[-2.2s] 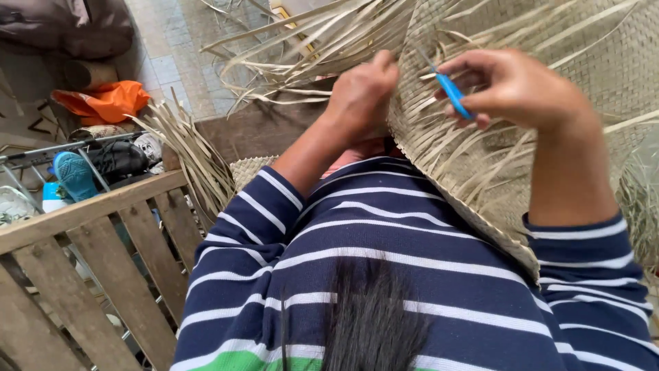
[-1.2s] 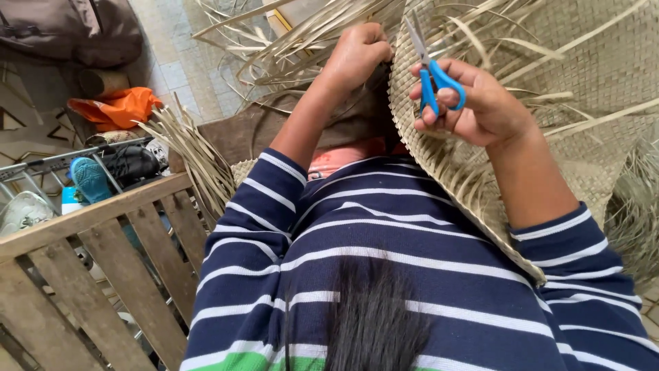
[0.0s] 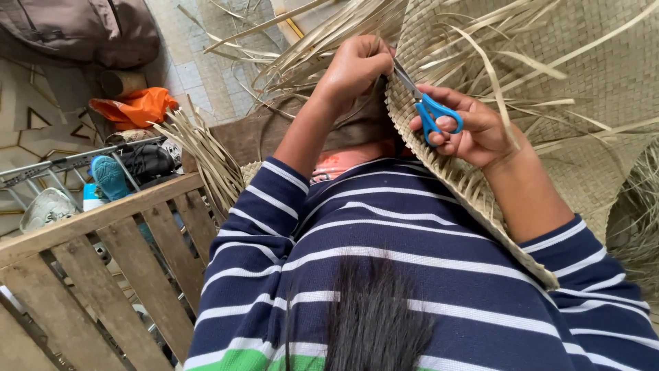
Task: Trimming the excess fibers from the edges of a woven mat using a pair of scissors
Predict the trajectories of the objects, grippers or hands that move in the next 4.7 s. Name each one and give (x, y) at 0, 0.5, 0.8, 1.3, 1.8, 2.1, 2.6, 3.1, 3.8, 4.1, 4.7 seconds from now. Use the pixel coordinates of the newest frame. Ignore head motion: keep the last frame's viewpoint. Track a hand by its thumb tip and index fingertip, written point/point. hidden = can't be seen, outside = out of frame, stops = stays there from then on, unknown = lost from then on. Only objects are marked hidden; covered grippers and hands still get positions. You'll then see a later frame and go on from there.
blue-handled scissors: (421, 99) (407, 102) (407, 104) (429, 93) (423, 92) (419, 93) (412, 92) (407, 92) (426, 88) (432, 67) (421, 79)
bunch of trimmed straw fibers: hidden (357, 107) (357, 108) (357, 100) (357, 92) (356, 92) (361, 100) (360, 101) (371, 54) (377, 47) (368, 83)
left hand: (387, 66)/(384, 70) (380, 73)/(376, 75) (378, 74)/(376, 78) (385, 66)/(389, 49) (392, 45)/(389, 52) (390, 47)/(386, 54) (385, 58)/(384, 63) (381, 62)/(380, 67) (368, 48)/(361, 51) (388, 40)/(385, 40) (386, 29)/(385, 36)
right hand: (445, 124)/(421, 88) (428, 128)/(408, 96) (426, 129)/(407, 97) (448, 120)/(430, 86) (441, 119)/(424, 86) (439, 119)/(421, 88) (430, 115)/(413, 84) (423, 114)/(407, 84) (447, 114)/(427, 83) (449, 94)/(435, 65) (443, 103)/(421, 77)

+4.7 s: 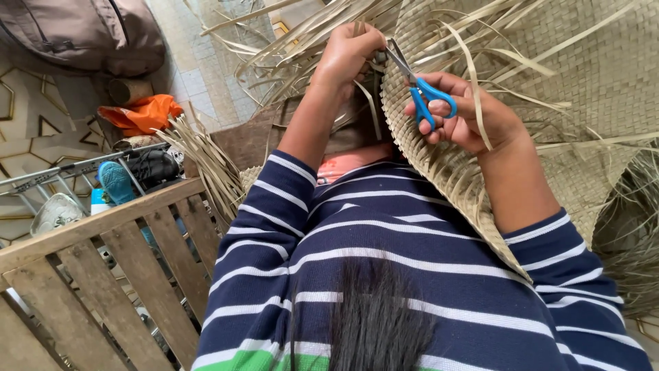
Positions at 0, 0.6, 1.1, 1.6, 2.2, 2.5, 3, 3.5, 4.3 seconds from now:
blue-handled scissors: (416, 85) (409, 71) (411, 83) (424, 66) (412, 68) (410, 63) (413, 73) (437, 53) (423, 66)
bunch of trimmed straw fibers: (364, 89) (364, 87) (358, 82) (362, 80) (360, 79) (359, 78) (356, 80) (361, 78) (364, 68)
left hand: (381, 37)/(380, 43) (379, 44)/(379, 47) (369, 38)/(371, 42) (385, 27)/(381, 31) (385, 31)/(384, 35) (383, 35)/(381, 37) (380, 32)/(377, 33) (387, 29)/(378, 27) (387, 20)/(388, 19)
right hand: (437, 108)/(416, 82) (427, 94)/(412, 69) (433, 101)/(413, 75) (440, 90)/(426, 64) (430, 91)/(417, 68) (429, 83)/(417, 64) (426, 95)/(413, 70) (446, 82)/(439, 52) (438, 94)/(423, 64)

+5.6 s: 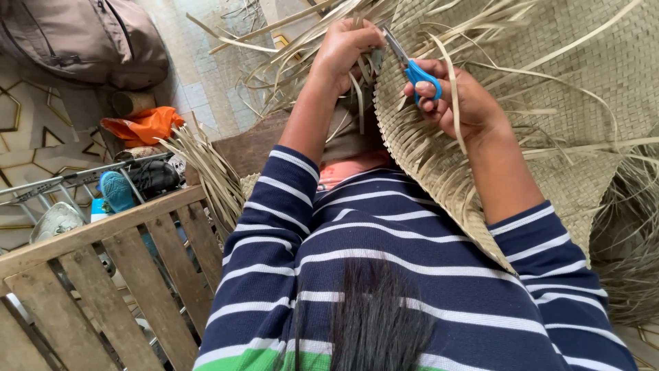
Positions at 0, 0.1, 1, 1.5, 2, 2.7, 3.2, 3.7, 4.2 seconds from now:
blue-handled scissors: (410, 67) (418, 65) (413, 66) (407, 55) (428, 48) (422, 51) (411, 55) (408, 51) (421, 45)
bunch of trimmed straw fibers: (360, 74) (360, 72) (363, 72) (362, 71) (365, 60) (366, 63) (366, 64) (364, 67) (359, 64)
left hand: (377, 36)/(376, 35) (373, 26)/(373, 31) (382, 21)/(384, 29) (382, 28)/(384, 33) outside (384, 13)/(381, 17) (384, 16)/(381, 19) (384, 20)/(379, 22) outside/(369, 3)
right hand: (421, 87)/(414, 65) (431, 88)/(421, 64) (428, 84)/(418, 64) (421, 73)/(415, 56) (437, 70)/(431, 45) (430, 77)/(424, 51) (424, 76)/(417, 57) (417, 70)/(411, 46) (427, 68)/(420, 42)

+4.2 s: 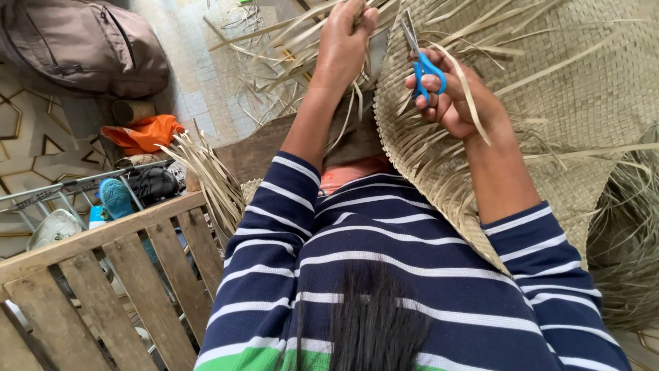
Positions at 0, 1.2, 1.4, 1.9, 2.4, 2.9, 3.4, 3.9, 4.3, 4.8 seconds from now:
blue-handled scissors: (420, 59) (411, 61) (406, 59) (410, 55) (426, 46) (412, 61) (403, 47) (414, 47) (422, 45) (421, 43)
bunch of trimmed straw fibers: (360, 76) (360, 69) (361, 72) (360, 71) (362, 68) (359, 63) (358, 69) (357, 62) stops
left hand: (374, 13)/(370, 20) (383, 20)/(380, 25) (382, 25)/(381, 30) (374, 19)/(375, 27) (391, 13)/(383, 10) (381, 17)/(382, 20) (379, 24)/(382, 24) (373, 12)/(372, 13) (383, 12)/(388, 7) outside/(390, 2)
right hand: (426, 81)/(419, 56) (423, 82)/(416, 63) (417, 81)/(407, 58) (417, 75)/(412, 53) (430, 73)/(430, 47) (423, 83)/(416, 61) (417, 63)/(406, 47) (420, 73)/(413, 45) (428, 70)/(422, 44) (427, 68)/(422, 43)

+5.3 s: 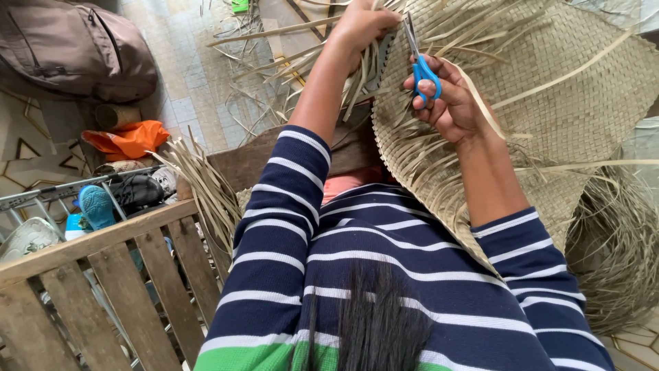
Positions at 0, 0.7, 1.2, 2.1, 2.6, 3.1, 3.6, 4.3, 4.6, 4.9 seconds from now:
blue-handled scissors: (419, 61) (410, 54) (427, 48) (428, 47) (421, 46) (421, 44) (461, 45) (448, 60) (443, 62) (443, 59)
bunch of trimmed straw fibers: (366, 68) (366, 69) (366, 71) (374, 66) (378, 63) (376, 64) (390, 76) (349, 137) (346, 117) (307, 129)
left hand: (395, 18)/(393, 25) (388, 25)/(386, 29) (386, 6)/(386, 7) (410, 16)/(407, 19) (397, 17)/(396, 20) (394, 17)/(395, 25) (422, 62)/(401, 60) (373, 112)/(378, 93) (369, 84)/(363, 90) (318, 60)/(308, 92)
right hand: (423, 85)/(418, 60) (420, 73)/(410, 55) (435, 72)/(424, 48) (434, 68)/(427, 48) (434, 65)/(420, 48) (432, 60)/(422, 44) (460, 69)/(460, 47) (446, 82)/(449, 59) (441, 84)/(445, 62) (439, 86)/(444, 56)

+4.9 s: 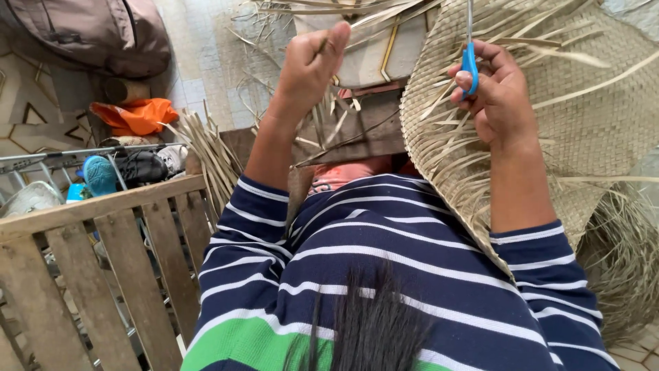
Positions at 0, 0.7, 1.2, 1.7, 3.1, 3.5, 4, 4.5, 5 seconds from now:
blue-handled scissors: (470, 47) (477, 51) (477, 51) (483, 55) (482, 53) (482, 57) (537, 53) (501, 36) (429, 69)
woven straw mat: (541, 124) (541, 124) (541, 124) (541, 124) (541, 124) (541, 124) (542, 148) (519, 146) (548, 130)
bunch of trimmed straw fibers: (324, 108) (312, 126) (308, 122) (258, 109) hidden (340, 109) (335, 148) (319, 146) (341, 157)
left hand: (343, 34)/(328, 69) (391, 117)/(385, 111) (376, 109)/(371, 104) (298, 12)/(272, 44) unknown
right hand: (464, 75)/(471, 45) (471, 72)/(478, 49) (472, 69)/(480, 50) (475, 73)/(484, 53) (471, 79)/(487, 54) (472, 83)/(487, 58) (524, 93)/(534, 49) (517, 76)/(502, 23) (441, 103)/(429, 61)

